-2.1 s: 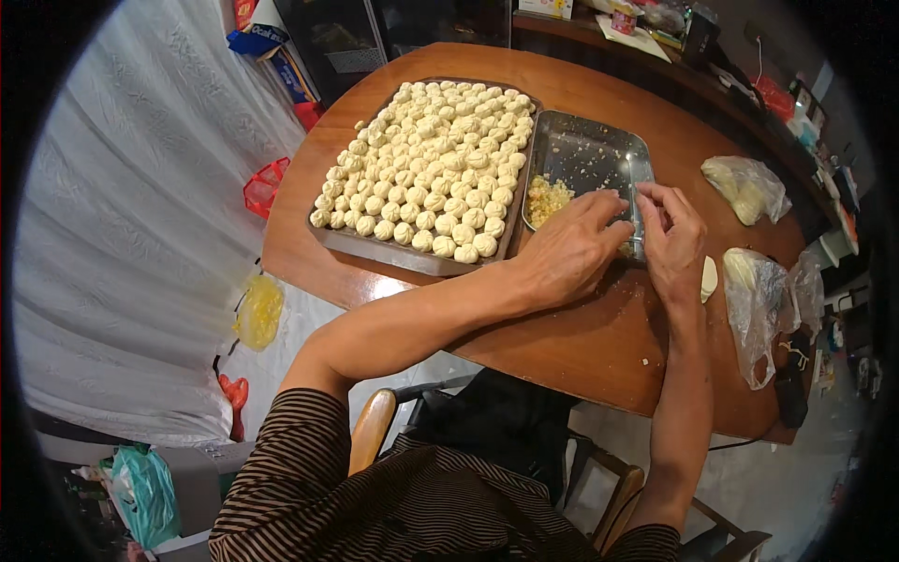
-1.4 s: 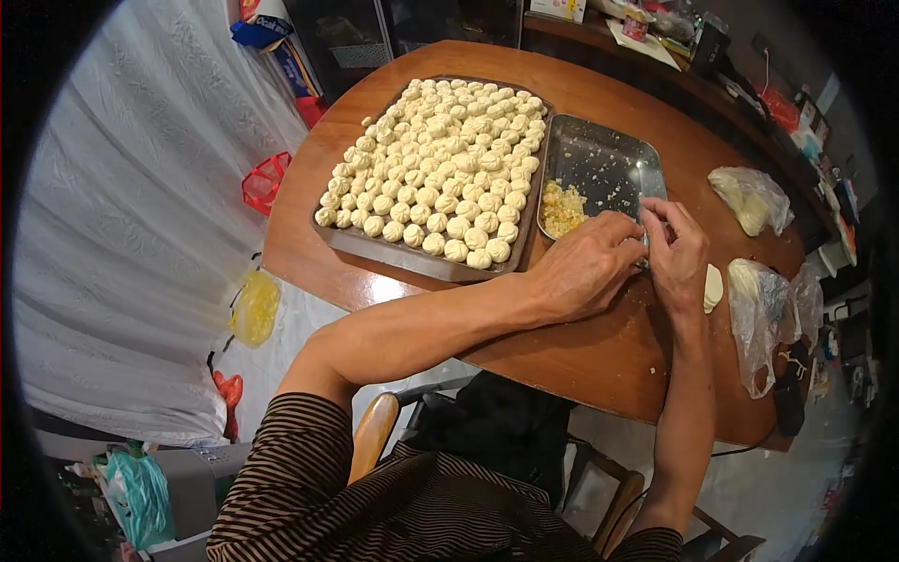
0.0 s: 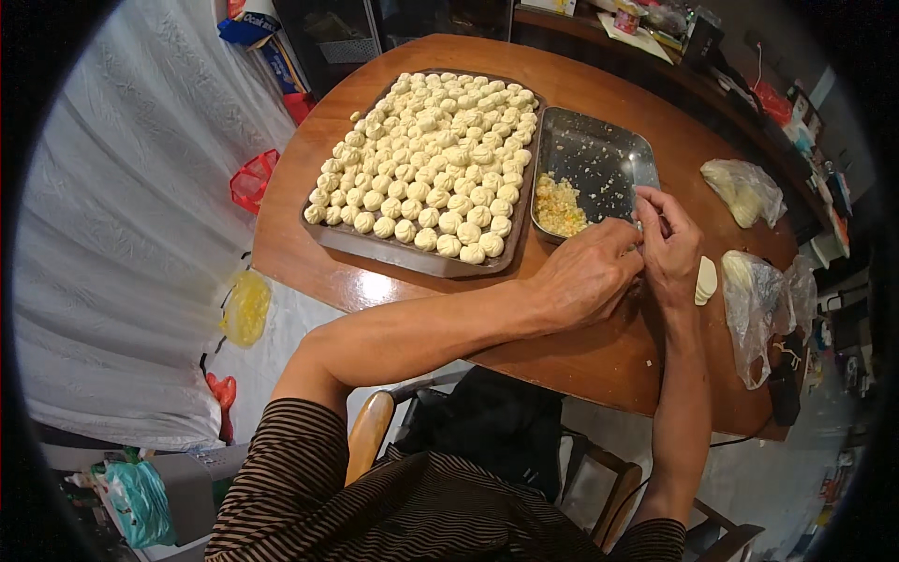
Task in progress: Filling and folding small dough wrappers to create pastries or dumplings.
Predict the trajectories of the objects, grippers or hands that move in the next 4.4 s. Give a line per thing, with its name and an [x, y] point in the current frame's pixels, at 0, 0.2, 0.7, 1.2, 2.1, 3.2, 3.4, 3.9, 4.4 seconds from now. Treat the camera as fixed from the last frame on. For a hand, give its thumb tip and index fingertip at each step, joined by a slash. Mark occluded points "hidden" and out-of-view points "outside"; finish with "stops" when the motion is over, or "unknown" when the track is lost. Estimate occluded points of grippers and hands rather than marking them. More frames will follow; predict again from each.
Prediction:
left hand: [626, 280]/[631, 263] [621, 279]/[630, 259] [620, 263]/[640, 236] [618, 272]/[644, 250] stops
right hand: [642, 202]/[640, 192] [649, 198]/[647, 189] [662, 199]/[663, 198] [709, 242]/[712, 245] [707, 263]/[713, 266] [697, 269]/[708, 277] [698, 266]/[708, 276] [694, 268]/[706, 278] [714, 254]/[716, 264]

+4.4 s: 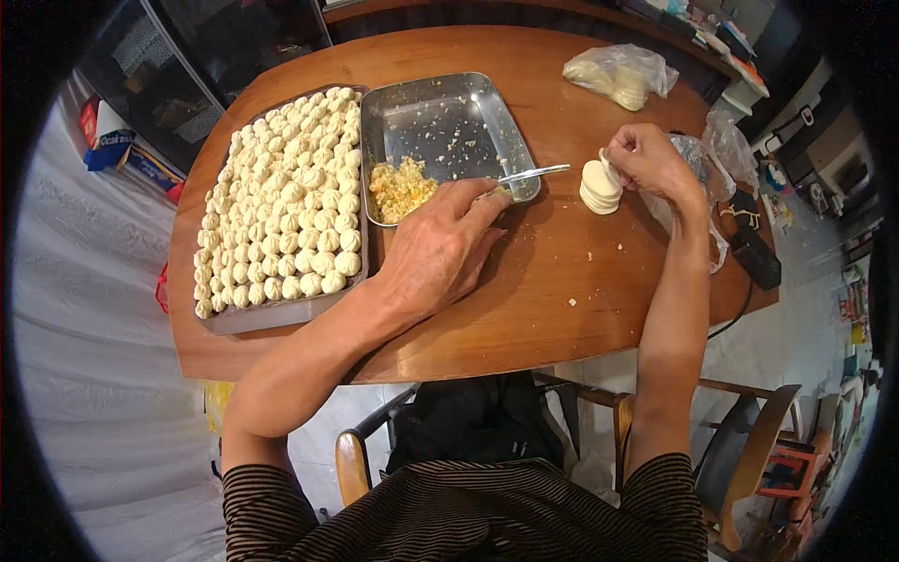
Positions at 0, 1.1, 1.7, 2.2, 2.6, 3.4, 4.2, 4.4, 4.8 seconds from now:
round dough wrapper: [608, 169] [459, 196] [463, 195] [457, 203] [362, 130] [387, 139] [408, 149] stops
metal spoon: [517, 177] [517, 177] [517, 177] [517, 177] [517, 177] [493, 162] [507, 162] stops
left hand: [493, 233]/[506, 196] [492, 192]/[490, 176] [490, 194]/[488, 180] [494, 193]/[492, 182] [394, 114]/[400, 110] [412, 126]/[415, 120] [429, 137]/[430, 135] stops
right hand: [608, 152]/[615, 161] [510, 162]/[504, 169] [505, 166]/[503, 167] [493, 179]/[492, 178] [526, 131]/[542, 125] [498, 146]/[499, 149] [514, 144]/[513, 157] [510, 138]/[507, 153] [512, 139]/[509, 150]

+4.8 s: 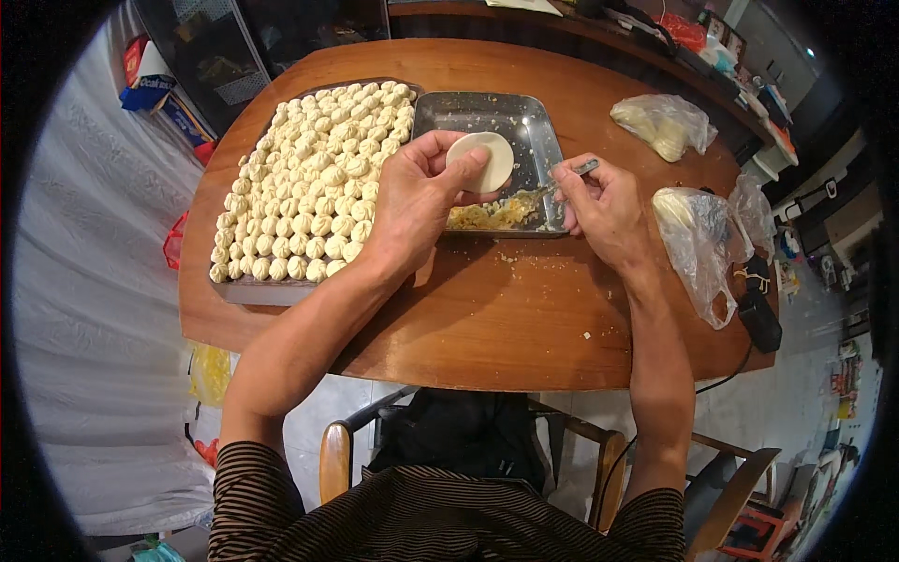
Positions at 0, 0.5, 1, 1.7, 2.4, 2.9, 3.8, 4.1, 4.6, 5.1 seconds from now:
round dough wrapper: [480, 163] [475, 161] [489, 172] [491, 173] [487, 176] [494, 187] [499, 188] [495, 180] [503, 187] [504, 191]
metal spoon: [548, 188] [578, 156] [552, 166] [580, 148] [541, 208] stops
left hand: [483, 149]/[484, 150] [478, 160]/[481, 155] [498, 178]/[499, 167] [489, 168]/[499, 166] [483, 159]/[493, 165] [495, 172]/[503, 171] [497, 173]/[507, 171] [490, 170]/[501, 162] [506, 178]/[508, 166] [508, 184]/[511, 172]
right hand: [561, 170]/[555, 180] [607, 143]/[594, 147] [570, 167]/[562, 161] [609, 144]/[596, 142] [564, 190]/[577, 203] [544, 180]/[543, 168] [551, 177]/[547, 172] [540, 178]/[541, 164] [527, 178]/[544, 152] [539, 173]/[548, 161]

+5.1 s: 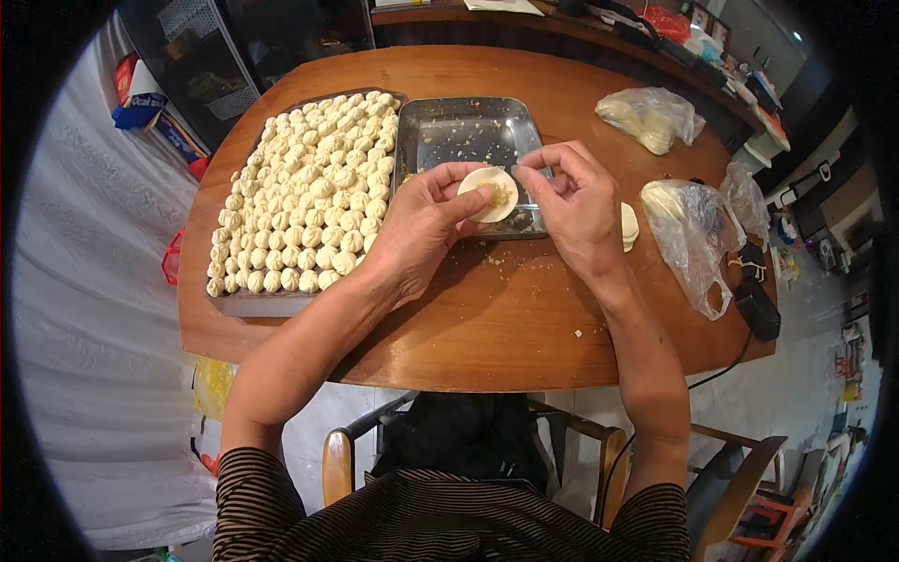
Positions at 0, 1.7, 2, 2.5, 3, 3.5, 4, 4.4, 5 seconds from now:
right hand: [521, 174]/[530, 162] [509, 192]/[507, 189] [507, 193]/[509, 186] [508, 190]/[508, 188] [502, 195]/[509, 191] [504, 195]/[508, 188] [502, 193]/[508, 189] [497, 197]/[509, 187] [505, 195]/[513, 188]

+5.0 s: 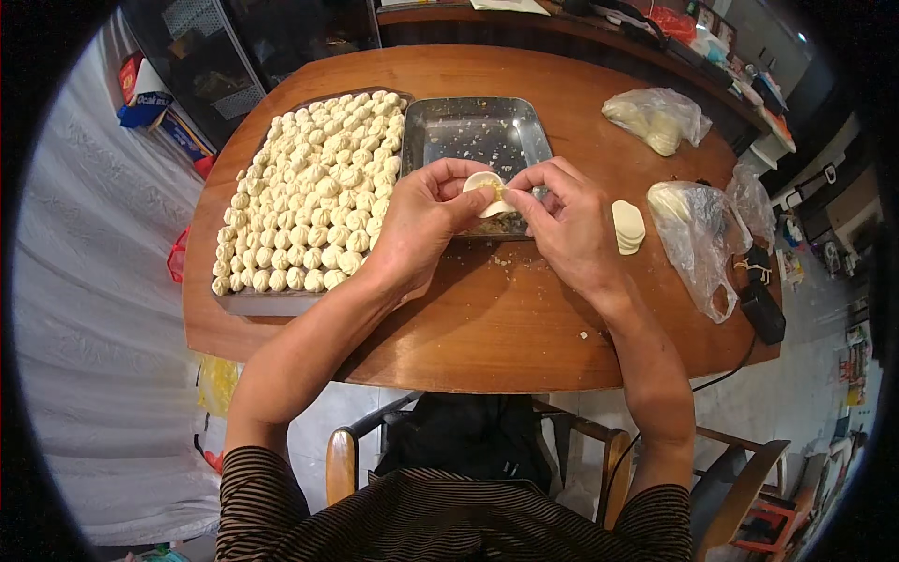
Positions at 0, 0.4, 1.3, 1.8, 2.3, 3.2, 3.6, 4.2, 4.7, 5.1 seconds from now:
round dough wrapper: [487, 195] [491, 200] [494, 200] [495, 203] [490, 202] [495, 199] [495, 202] [500, 194] [504, 184] [498, 183]
left hand: [489, 189]/[491, 177] [495, 192]/[499, 183] [491, 187]/[494, 185] [493, 189]/[496, 184] [493, 186]/[495, 187] [495, 186]/[495, 181] [494, 188]/[496, 187] [495, 184]/[499, 173] [512, 217]/[505, 164] [503, 203]/[501, 169]
right hand: [512, 195]/[520, 189] [510, 198]/[513, 184] [516, 198]/[520, 187] [515, 196]/[520, 186] [513, 197]/[518, 191] [520, 193]/[527, 188] [516, 198]/[522, 191] [522, 188]/[528, 182] stops

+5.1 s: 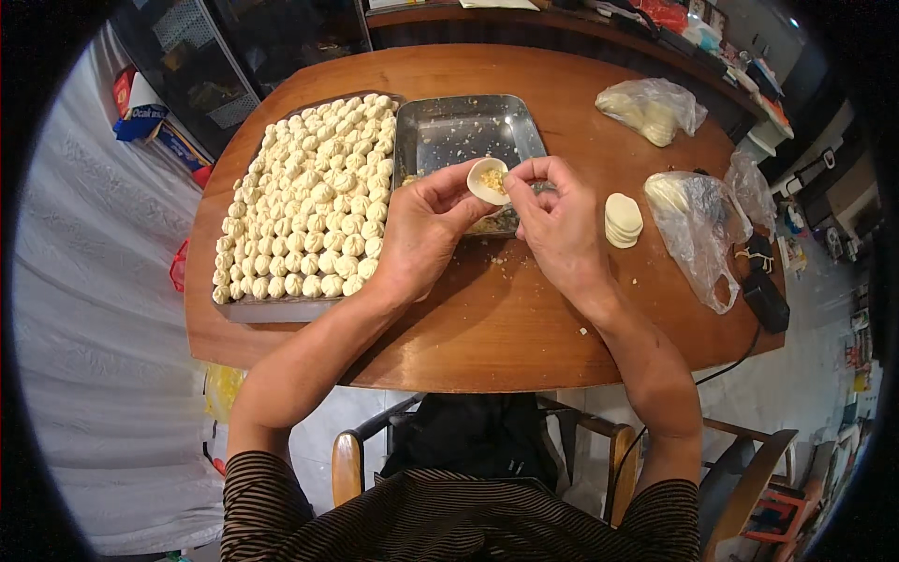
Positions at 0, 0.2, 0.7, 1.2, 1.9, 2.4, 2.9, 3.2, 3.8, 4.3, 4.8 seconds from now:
round dough wrapper: [489, 181] [488, 185] [486, 186] [488, 188] [483, 181] [482, 189] [477, 194] [475, 193] [475, 198] [495, 173] [500, 171]
left hand: [494, 202]/[492, 167] [495, 203]/[493, 167] [494, 205]/[497, 173] [498, 205]/[494, 171] [490, 203]/[487, 167] [491, 192]/[495, 172] [484, 188]/[487, 177] [480, 187]/[484, 178] [479, 187]/[480, 176] [467, 166]/[486, 163] [456, 160]/[462, 161]
right hand: [510, 182]/[515, 183] [508, 185]/[518, 181] [503, 186]/[509, 171] [507, 188]/[517, 185] [507, 184]/[506, 191] [505, 187]/[509, 188] [501, 192]/[506, 189] [501, 194]/[509, 185] [502, 198]/[498, 182] [518, 181]/[525, 175] [527, 174]/[533, 171]

